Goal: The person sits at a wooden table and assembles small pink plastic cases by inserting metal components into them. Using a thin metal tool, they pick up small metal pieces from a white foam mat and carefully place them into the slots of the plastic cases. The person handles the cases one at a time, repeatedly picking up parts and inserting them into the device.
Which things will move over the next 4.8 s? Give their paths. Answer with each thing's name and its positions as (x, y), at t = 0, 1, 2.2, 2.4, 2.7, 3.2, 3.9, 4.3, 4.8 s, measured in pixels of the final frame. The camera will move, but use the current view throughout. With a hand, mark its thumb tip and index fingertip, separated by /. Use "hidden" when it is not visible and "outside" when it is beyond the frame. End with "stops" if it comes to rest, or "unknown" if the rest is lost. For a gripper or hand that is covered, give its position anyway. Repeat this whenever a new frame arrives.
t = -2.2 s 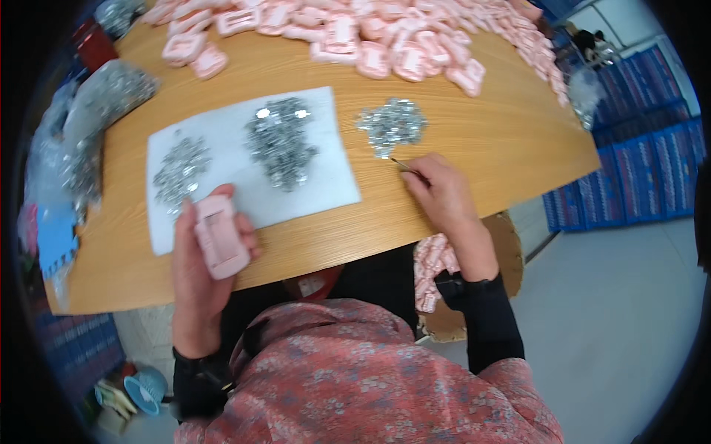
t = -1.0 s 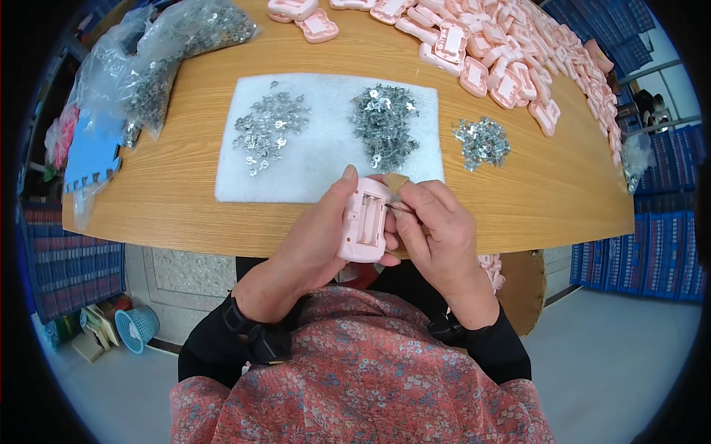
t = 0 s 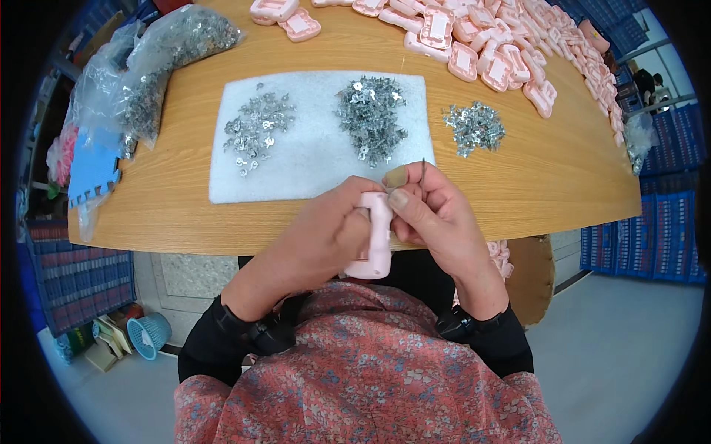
pink plastic case: (371, 235) (332, 223) (335, 216) (333, 206) (345, 191) (348, 191) (361, 183) (356, 181) (370, 180)
thin metal tool: (422, 181) (399, 178) (418, 134) (435, 143) (431, 143) (437, 149) (431, 182) (411, 187) (421, 175)
small metal piece: hidden hidden hidden hidden hidden hidden (398, 183) (391, 177) (400, 206)
left hand: (371, 213)/(378, 204) (347, 188)/(373, 211) (348, 194)/(373, 182) (353, 193)/(367, 169) (367, 179)/(373, 152) (370, 177)/(377, 154) (387, 176)/(388, 144) (386, 176)/(380, 138) (393, 208)/(397, 158)
right hand: (392, 200)/(388, 189) (370, 203)/(371, 193) (414, 140)/(420, 130) (419, 151)/(425, 144) (427, 155)/(433, 148) (432, 157)/(440, 152) (409, 193)/(418, 184) (404, 189)/(415, 183) (408, 203)/(416, 207)

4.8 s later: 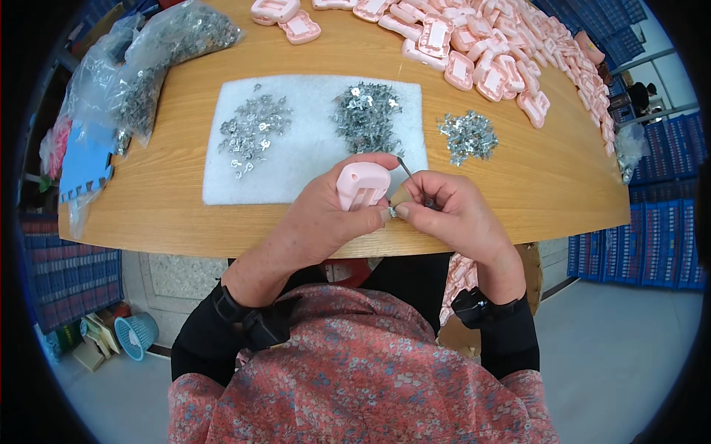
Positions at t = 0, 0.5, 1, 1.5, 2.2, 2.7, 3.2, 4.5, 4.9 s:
pink plastic case: (363, 186) (357, 210) (344, 209) (334, 207) (334, 209) (333, 208) (333, 209) (405, 188) (387, 200)
thin metal tool: (414, 182) (421, 172) (436, 174) (482, 166) (472, 169) (483, 165) (470, 166) (459, 196) (454, 187)
small metal piece: (392, 212) (391, 192) (412, 182) (408, 172) (408, 172) (408, 172) (408, 172) hidden hidden
left hand: (386, 214)/(391, 165) (342, 159)/(393, 177) (327, 159)/(378, 174) (316, 159)/(367, 171) (317, 161)/(367, 173) (315, 161)/(364, 174) (315, 159)/(365, 174) (435, 196)/(430, 159) (399, 172)/(414, 166)
right hand: (401, 209)/(408, 213) (402, 191)/(395, 185) (421, 184)/(421, 184) (468, 163)/(472, 156) (462, 170)/(466, 162) (478, 171)/(480, 162) (463, 166)/(469, 160) (448, 196)/(458, 189) (436, 197)/(434, 197)

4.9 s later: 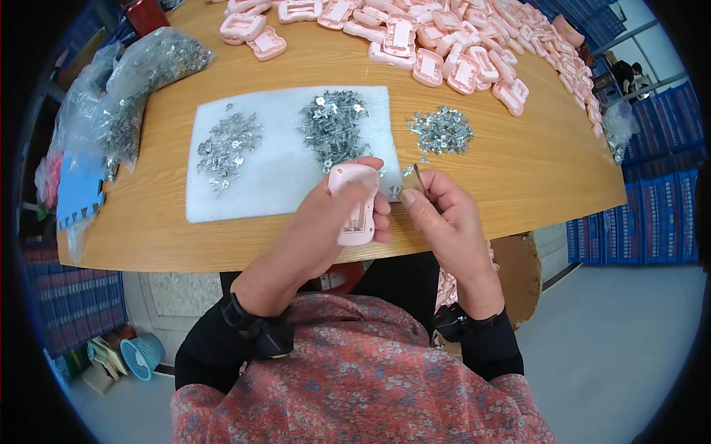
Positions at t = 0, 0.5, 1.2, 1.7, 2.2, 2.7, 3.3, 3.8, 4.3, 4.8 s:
pink plastic case: (355, 204) (352, 227) (357, 230) (366, 237) (330, 211) (324, 212) (372, 248) (448, 243) hidden hidden
thin metal tool: (422, 184) (385, 197) (393, 191) (405, 186) (408, 195) (417, 202) (429, 212) (500, 230) (518, 274) (499, 244)
small metal piece: (396, 193) (361, 200) (362, 206) hidden hidden hidden hidden hidden hidden hidden
left hand: (363, 175)/(381, 168) (331, 172)/(384, 192) (341, 174)/(379, 183) (352, 209)/(365, 192) (339, 191)/(366, 188) (332, 180)/(362, 180) (389, 231)/(418, 222) (421, 227)/(436, 220) (388, 142)/(389, 135) (293, 46)/(280, 30)
right hand: (404, 196)/(403, 197) (375, 208)/(377, 197) (375, 206)/(368, 196) (380, 212)/(377, 205) (384, 211)/(376, 196) (356, 247)/(346, 223) (403, 232)/(395, 219) (471, 237)/(465, 230) (504, 274)/(507, 272) (506, 259)/(503, 257)

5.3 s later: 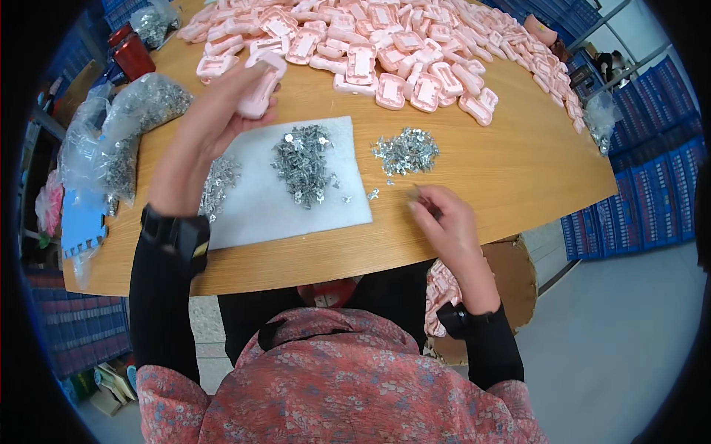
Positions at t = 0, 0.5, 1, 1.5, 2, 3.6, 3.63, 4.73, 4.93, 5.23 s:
pink plastic case: (261, 85) (277, 208) (295, 217) (304, 221) (309, 226) (325, 242) (326, 243) (335, 262) (320, 247) (304, 236)
thin metal tool: (425, 202) (395, 193) (352, 214) (360, 202) (363, 202) (354, 215) (352, 216) (383, 211) (389, 209) (370, 225)
left hand: (261, 68)/(272, 71) (260, 187)/(289, 166) (314, 215)/(322, 188) (321, 219)/(325, 190) (325, 217)/(331, 195) (310, 210)/(343, 206) (312, 211)/(344, 207) (329, 241)/(345, 217) (313, 227)/(341, 217) (310, 215)/(341, 213)
right hand: (415, 207)/(418, 198) (384, 197)/(387, 191) (342, 222)/(341, 202) (339, 223)/(343, 218) (343, 220)/(340, 218) (347, 228)/(354, 222) (347, 227)/(354, 221) (359, 225)/(354, 223) (363, 220)/(358, 217) (350, 230)/(345, 221)

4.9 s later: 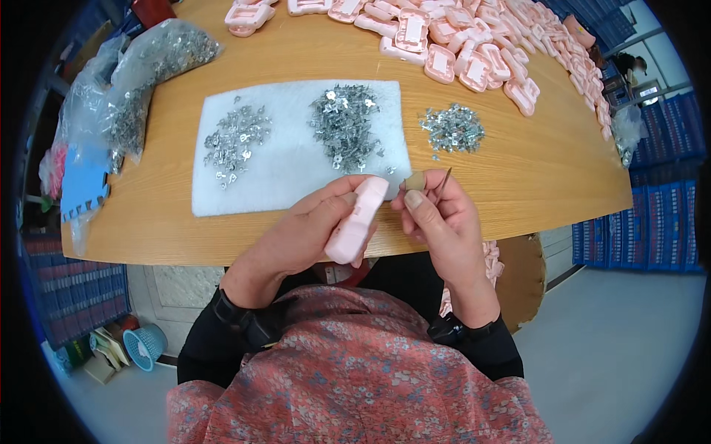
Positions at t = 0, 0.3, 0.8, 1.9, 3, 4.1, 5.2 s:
pink plastic case: (357, 220) (344, 206) (354, 192) (312, 204) (341, 192) (350, 218) (361, 223)
thin metal tool: (442, 186) (420, 202) hidden hidden (407, 193) (383, 196) (393, 197)
small metal piece: hidden hidden hidden hidden (375, 198) (359, 195) (371, 202)
left hand: (353, 197)/(383, 189) (354, 183)/(387, 185) (355, 167)/(374, 164) (332, 194)/(337, 164) (366, 194)/(363, 154) (332, 173)/(378, 176) (350, 177)/(389, 187)
right hand: (412, 195)/(405, 191) (397, 205)/(393, 193) (358, 244)/(378, 206) (384, 186)/(384, 173) (390, 208)/(394, 198) (379, 202)/(383, 195) (388, 211)/(395, 199)

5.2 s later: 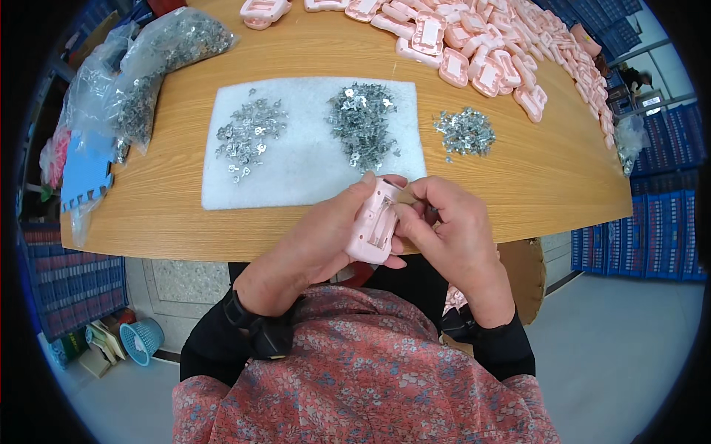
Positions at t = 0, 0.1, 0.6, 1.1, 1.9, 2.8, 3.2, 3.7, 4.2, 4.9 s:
pink plastic case: (375, 222) (379, 222) (383, 223) (384, 224) (383, 221) (386, 230) (394, 240) (360, 218) (359, 224) (335, 224)
thin metal tool: (410, 196) (405, 195) (417, 196) (414, 198) (419, 197) (434, 188) (440, 195) (439, 196) (430, 194) (412, 187)
left hand: (367, 176)/(404, 187) (375, 177)/(407, 186) (378, 181)/(404, 187) (381, 180)/(408, 187) (378, 177)/(404, 184) (381, 181)/(417, 198) (393, 220)/(402, 200) (374, 189)/(402, 196) (368, 194)/(398, 204) (343, 191)/(378, 199)
right hand: (404, 210)/(412, 199) (402, 212)/(409, 201) (406, 211)/(412, 205) (404, 211)/(410, 204) (408, 210)/(415, 209) (418, 202)/(414, 194) (413, 210)/(412, 201) (405, 205)/(408, 188) (391, 213)/(399, 201) (381, 203)/(381, 184)

